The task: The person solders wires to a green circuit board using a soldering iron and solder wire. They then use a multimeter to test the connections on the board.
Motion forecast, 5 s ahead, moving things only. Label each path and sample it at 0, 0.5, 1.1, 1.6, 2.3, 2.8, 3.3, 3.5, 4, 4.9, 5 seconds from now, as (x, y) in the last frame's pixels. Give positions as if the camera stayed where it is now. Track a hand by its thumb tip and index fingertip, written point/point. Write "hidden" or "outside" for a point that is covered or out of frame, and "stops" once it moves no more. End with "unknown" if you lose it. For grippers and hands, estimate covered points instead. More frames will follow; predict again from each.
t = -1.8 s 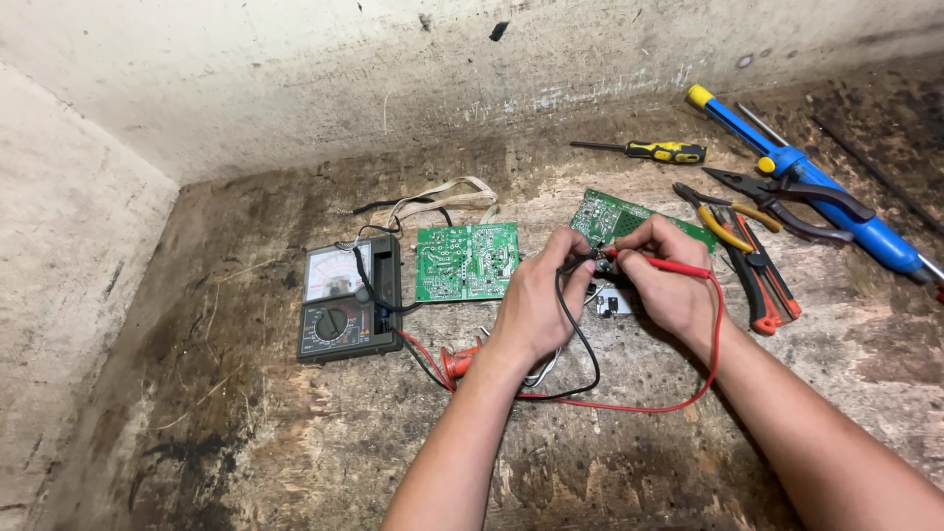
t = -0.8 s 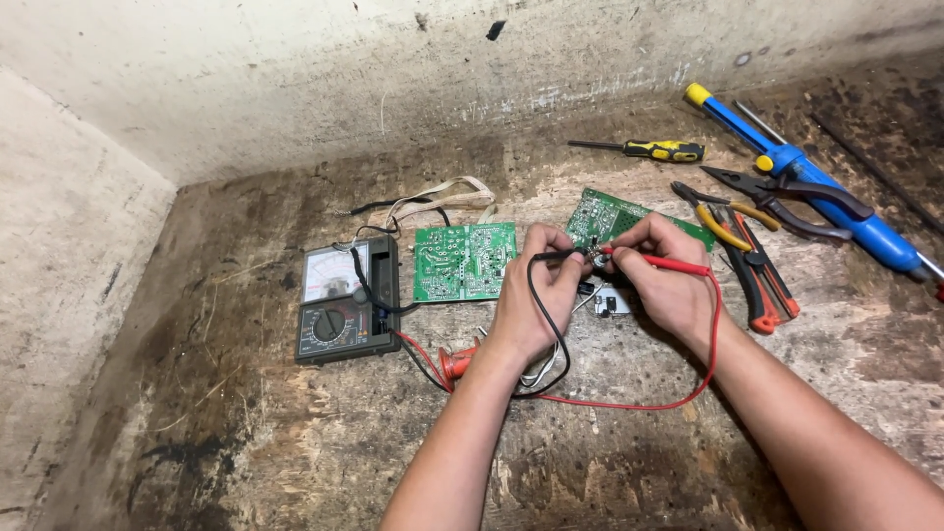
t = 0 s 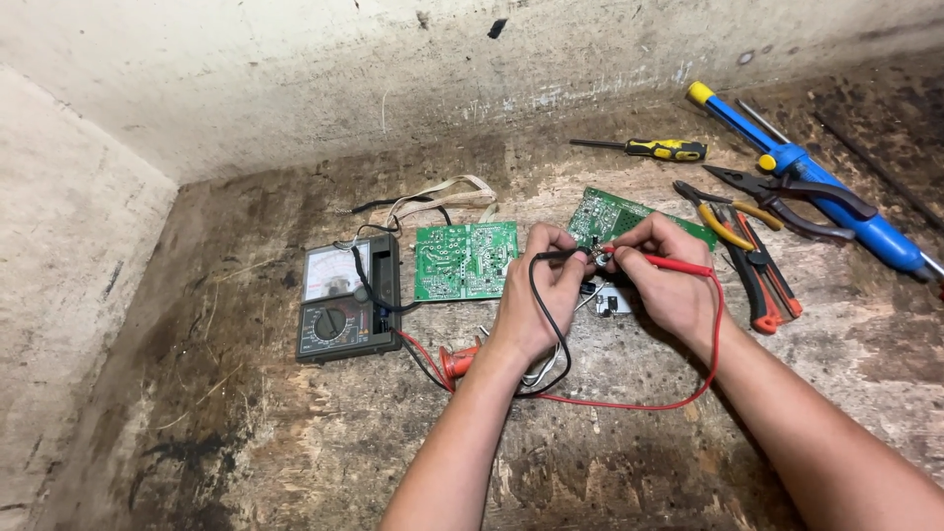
red multimeter probe: (664, 263) (667, 263) (671, 260) (670, 260) (672, 258) (670, 259) (676, 257) (643, 263) (644, 268) stops
right hand: (614, 250)/(606, 242) (616, 249)/(609, 243) (620, 246)/(609, 239) (618, 244)/(610, 237) (622, 245)/(612, 239) (623, 243)/(614, 238) (626, 235)/(614, 232) (607, 252)/(596, 233) stops

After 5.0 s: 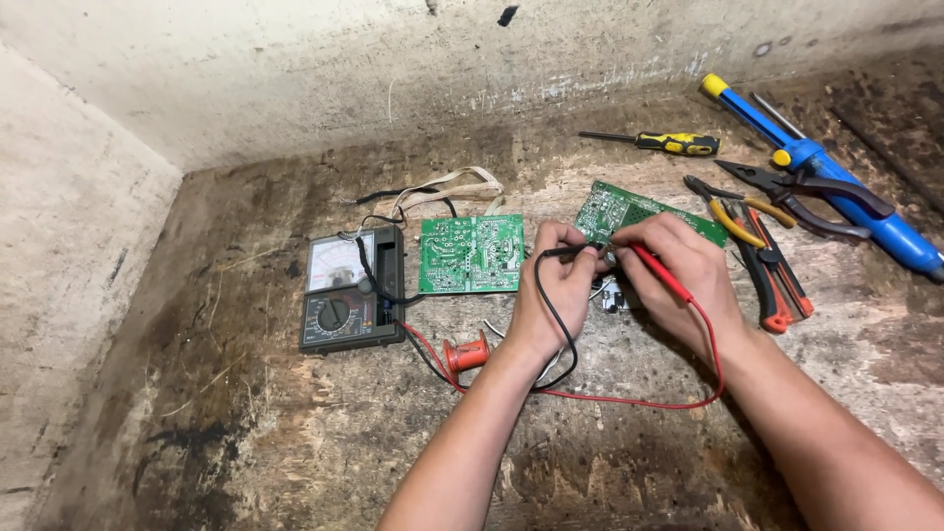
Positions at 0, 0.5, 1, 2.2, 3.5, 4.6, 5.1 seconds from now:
red multimeter probe: (656, 267) (671, 255) (656, 263) (691, 247) stops
right hand: (621, 249)/(610, 242) (625, 239)/(617, 231) (620, 251)/(611, 236) (637, 237)/(632, 229) (647, 235)/(642, 225) (645, 244)/(639, 240) (643, 237)/(637, 225)

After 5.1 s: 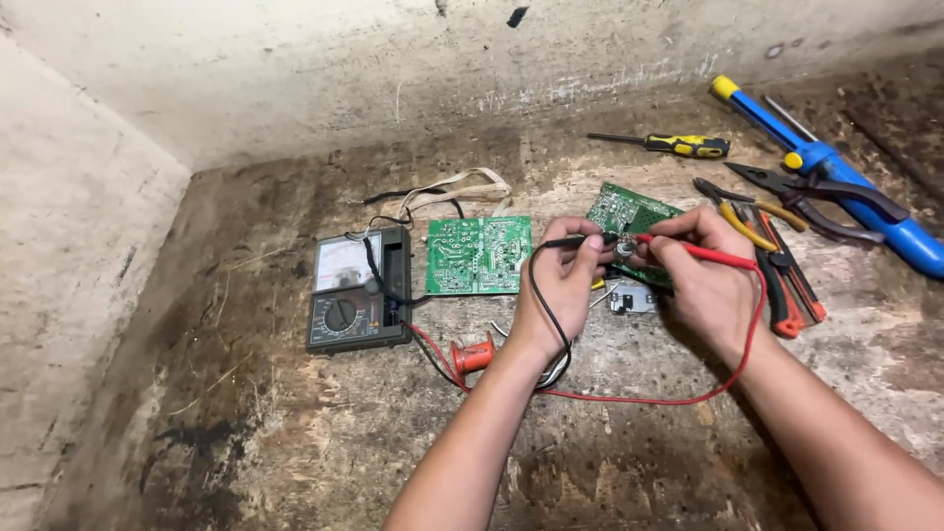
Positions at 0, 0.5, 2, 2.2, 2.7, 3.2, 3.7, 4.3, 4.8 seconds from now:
red multimeter probe: (702, 252) (702, 253) (678, 265) (676, 270) (677, 270) (680, 271) (683, 269) (708, 244) (707, 243)
right hand: (653, 239)/(647, 228) (656, 239)/(650, 227) (630, 249)/(621, 230) (632, 248)/(619, 237) (634, 247)/(622, 238) (633, 250)/(624, 237) (630, 248)/(622, 234) (664, 230)/(669, 236) (664, 232)/(666, 239)

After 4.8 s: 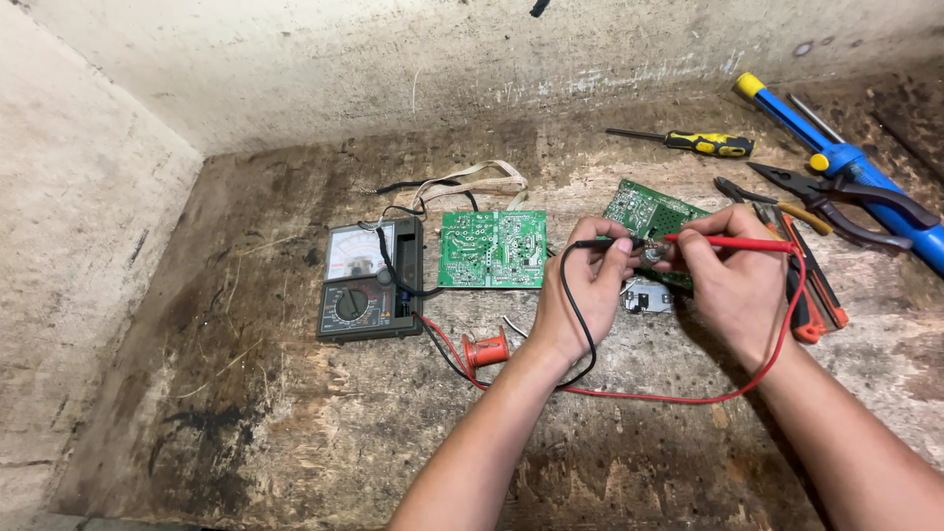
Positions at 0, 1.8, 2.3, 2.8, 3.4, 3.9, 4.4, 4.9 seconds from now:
red multimeter probe: (735, 242) (696, 281) stops
black multimeter probe: (608, 243) (693, 421) stops
small metal potentiometer: (651, 254) (652, 257) (652, 257) (651, 246) (636, 233) (646, 230) (641, 234) (634, 235)
orange and black utility knife: (810, 282) hidden hidden (803, 198) (700, 243) (672, 251) (675, 251) (730, 227)
left hand: (625, 247)/(628, 238) (664, 315)/(682, 309) outside (647, 278)/(658, 237) (646, 247)/(632, 223) (638, 240)/(632, 222) (638, 247)/(636, 229) (636, 240)/(631, 221)
right hand: (686, 230)/(687, 238) (799, 191)/(802, 173) (755, 244)/(771, 212) (779, 237)/(802, 181) (676, 258)/(681, 226) (654, 265)/(657, 248) (656, 268)/(660, 251) (699, 229)/(700, 207)

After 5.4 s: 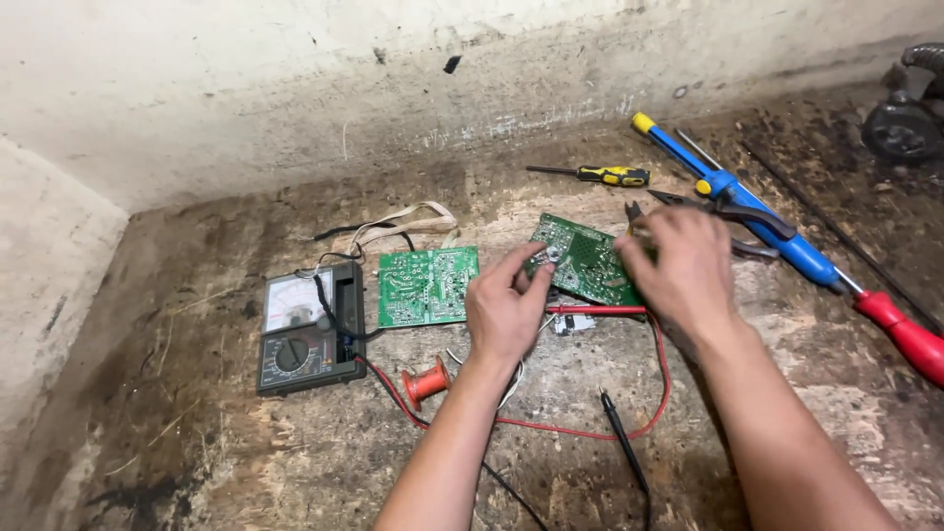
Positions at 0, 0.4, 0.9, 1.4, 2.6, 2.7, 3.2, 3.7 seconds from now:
red multimeter probe: (597, 310) (597, 310) (597, 310) (597, 310) (597, 310) (597, 310) (570, 306) (629, 248)
small metal potentiometer: (552, 255) (547, 265) (540, 269) (543, 266) (545, 268) (529, 259) (507, 258) (509, 259)
yellow-handled cutting pliers: (639, 220) (664, 215) (632, 237) (589, 277) (650, 234) (656, 226) (649, 229) (649, 229)
orange and black utility knife: (649, 248) (662, 253) (685, 261) stops
left hand: (549, 267)/(539, 245) (552, 279)/(548, 250) (557, 279)/(530, 258) (557, 284)/(541, 257) (564, 272)/(537, 250) (553, 260)/(526, 252) (527, 255)/(501, 253) (524, 264)/(503, 241)
right hand: (621, 238)/(640, 224) (684, 217)/(674, 203) (615, 250)/(613, 248) (580, 288)/(599, 293) (635, 242)/(658, 248) (642, 240)/(664, 235) (586, 309)/(592, 295) (648, 256)/(648, 265)

